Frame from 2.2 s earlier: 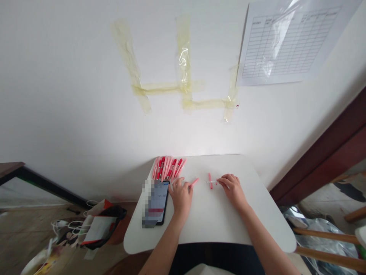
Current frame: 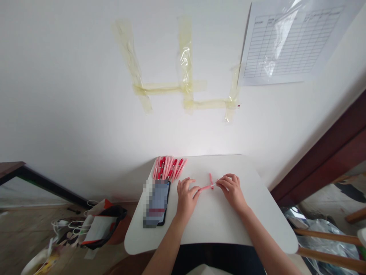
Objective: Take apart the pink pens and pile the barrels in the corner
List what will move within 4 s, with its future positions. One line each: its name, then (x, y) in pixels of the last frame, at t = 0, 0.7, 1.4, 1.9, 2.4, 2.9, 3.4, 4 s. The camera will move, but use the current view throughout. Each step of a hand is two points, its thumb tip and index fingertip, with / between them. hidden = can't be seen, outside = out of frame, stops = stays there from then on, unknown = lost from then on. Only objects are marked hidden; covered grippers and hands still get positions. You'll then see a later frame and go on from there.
pink upper pen barrel: (203, 188) (198, 184) (194, 183) (195, 183) (194, 184) (194, 184) (194, 184) hidden
white pen insert: (213, 186) (207, 178) (197, 174) stops
thin red ink refill: (217, 184) (217, 184) (217, 184) (217, 181) (219, 179) (237, 174) (236, 174) (224, 180)
left hand: (199, 191)/(200, 190) (194, 188)/(195, 187) (192, 188)/(192, 191) (194, 189)/(193, 191) (200, 186)/(201, 182) (220, 182)/(224, 180) (220, 181)/(224, 183) (213, 184)/(213, 184)
right hand: (219, 184)/(216, 184) (221, 182)/(217, 178) (221, 182)/(220, 180) (219, 182)/(221, 184) (223, 181)/(223, 181) (240, 175)/(241, 176) (238, 175)/(239, 176) (228, 180)/(227, 180)

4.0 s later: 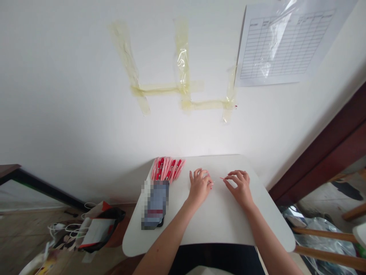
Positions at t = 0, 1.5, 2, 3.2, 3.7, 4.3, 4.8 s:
thin red ink refill: (222, 180) (213, 188) (212, 187) (217, 181) stops
left hand: (211, 184)/(212, 184) (206, 189)/(209, 190) (207, 188)/(210, 188) (204, 190)/(212, 183) (206, 190)/(213, 187) (206, 187)/(209, 187) (204, 185)/(206, 184)
right hand: (226, 180)/(226, 180) (217, 189)/(215, 189) (216, 188)/(214, 187) (221, 182)/(219, 181) stops

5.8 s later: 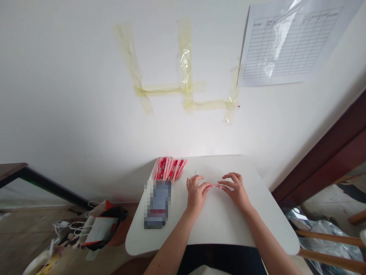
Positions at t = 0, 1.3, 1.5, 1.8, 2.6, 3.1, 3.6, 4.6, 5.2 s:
pink upper pen barrel: hidden hidden hidden hidden hidden hidden hidden (201, 181) (214, 188)
pink lower pen barrel with tip: (212, 186) (214, 188) (210, 183) (212, 185) (213, 187) (212, 186) (217, 181) stops
white pen insert: (197, 173) (197, 173) (197, 173) (197, 173) (197, 173) (197, 173) (197, 173) (205, 173) (219, 184)
left hand: (209, 187)/(211, 186) (212, 191)/(212, 192) (209, 188)/(211, 186) (210, 190)/(210, 189) (208, 190)/(209, 189) (207, 189)/(209, 187) (197, 186)/(197, 181) (198, 184)/(198, 186) (216, 190)/(213, 190)
right hand: (220, 186)/(218, 183) (220, 186)/(215, 178) (222, 185)/(220, 173) (223, 185)/(220, 173) (220, 188)/(218, 180) (221, 186)/(217, 184) (222, 183)/(224, 185) (221, 183)/(223, 183) (221, 184)/(220, 185)

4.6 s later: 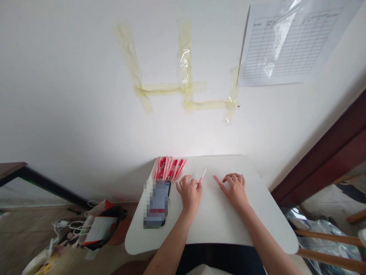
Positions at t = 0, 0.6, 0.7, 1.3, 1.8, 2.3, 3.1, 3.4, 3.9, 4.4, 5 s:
pink upper pen barrel: (201, 180) (214, 188) (215, 188) (228, 176) (237, 177) (225, 179) (221, 182) (219, 185) stops
pink lower pen barrel with tip: (217, 180) (217, 180) (217, 180) (220, 183) (214, 180) (207, 183) stops
white pen insert: (204, 173) (219, 184) (220, 184) (237, 173) (232, 170) (218, 179) (215, 182) hidden hidden hidden hidden
left hand: (198, 184)/(198, 185) (215, 189)/(213, 189) (217, 191)/(214, 189) (211, 181)/(217, 175) (209, 180)/(210, 180) (203, 185)/(204, 185) stops
right hand: (220, 183)/(223, 183) (220, 184)/(220, 185) (220, 184)/(220, 186) (234, 175)/(231, 176) (236, 177)/(232, 170) (230, 181)/(220, 178) (225, 183)/(217, 179) (220, 184)/(216, 180) (220, 185)/(216, 182) (222, 186)/(218, 178) (223, 183)/(220, 180)

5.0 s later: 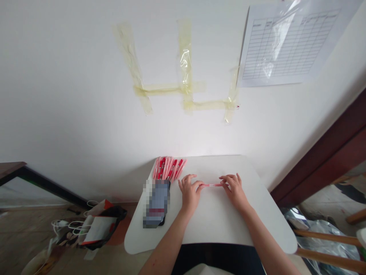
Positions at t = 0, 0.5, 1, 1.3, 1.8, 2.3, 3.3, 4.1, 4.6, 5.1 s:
left hand: (202, 186)/(204, 185) (202, 186)/(203, 185) (202, 185)/(203, 185) (201, 185)/(203, 185) (201, 185)/(203, 185) (201, 185)/(203, 186) (202, 186)/(202, 185) (201, 185)/(203, 184) (204, 187)/(204, 185) (203, 185)/(201, 177)

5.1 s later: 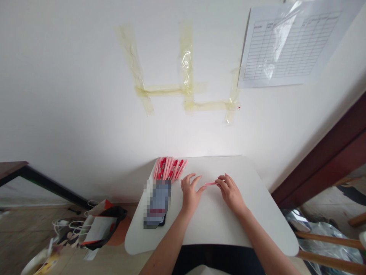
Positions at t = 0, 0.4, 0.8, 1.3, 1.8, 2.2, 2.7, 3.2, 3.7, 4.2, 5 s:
pink upper pen barrel: (216, 183) (226, 175) (241, 176) (247, 179) (249, 178) (249, 180) (248, 179) (248, 178) (247, 178) (244, 176) (243, 167)
pink lower pen barrel with tip: (207, 185) (225, 180) (230, 185) (233, 186) (232, 186) (232, 186) (231, 186) (231, 186) (231, 186) (232, 184) (240, 160)
right hand: (220, 185)/(214, 182) (228, 181)/(225, 175) (245, 174)/(238, 175) (255, 175)/(249, 184) (255, 176)/(250, 185) (253, 178)/(250, 186) (253, 177)/(250, 186) (252, 177)/(249, 185) (254, 175)/(248, 184) (244, 178)/(243, 174) (242, 167)/(242, 163)

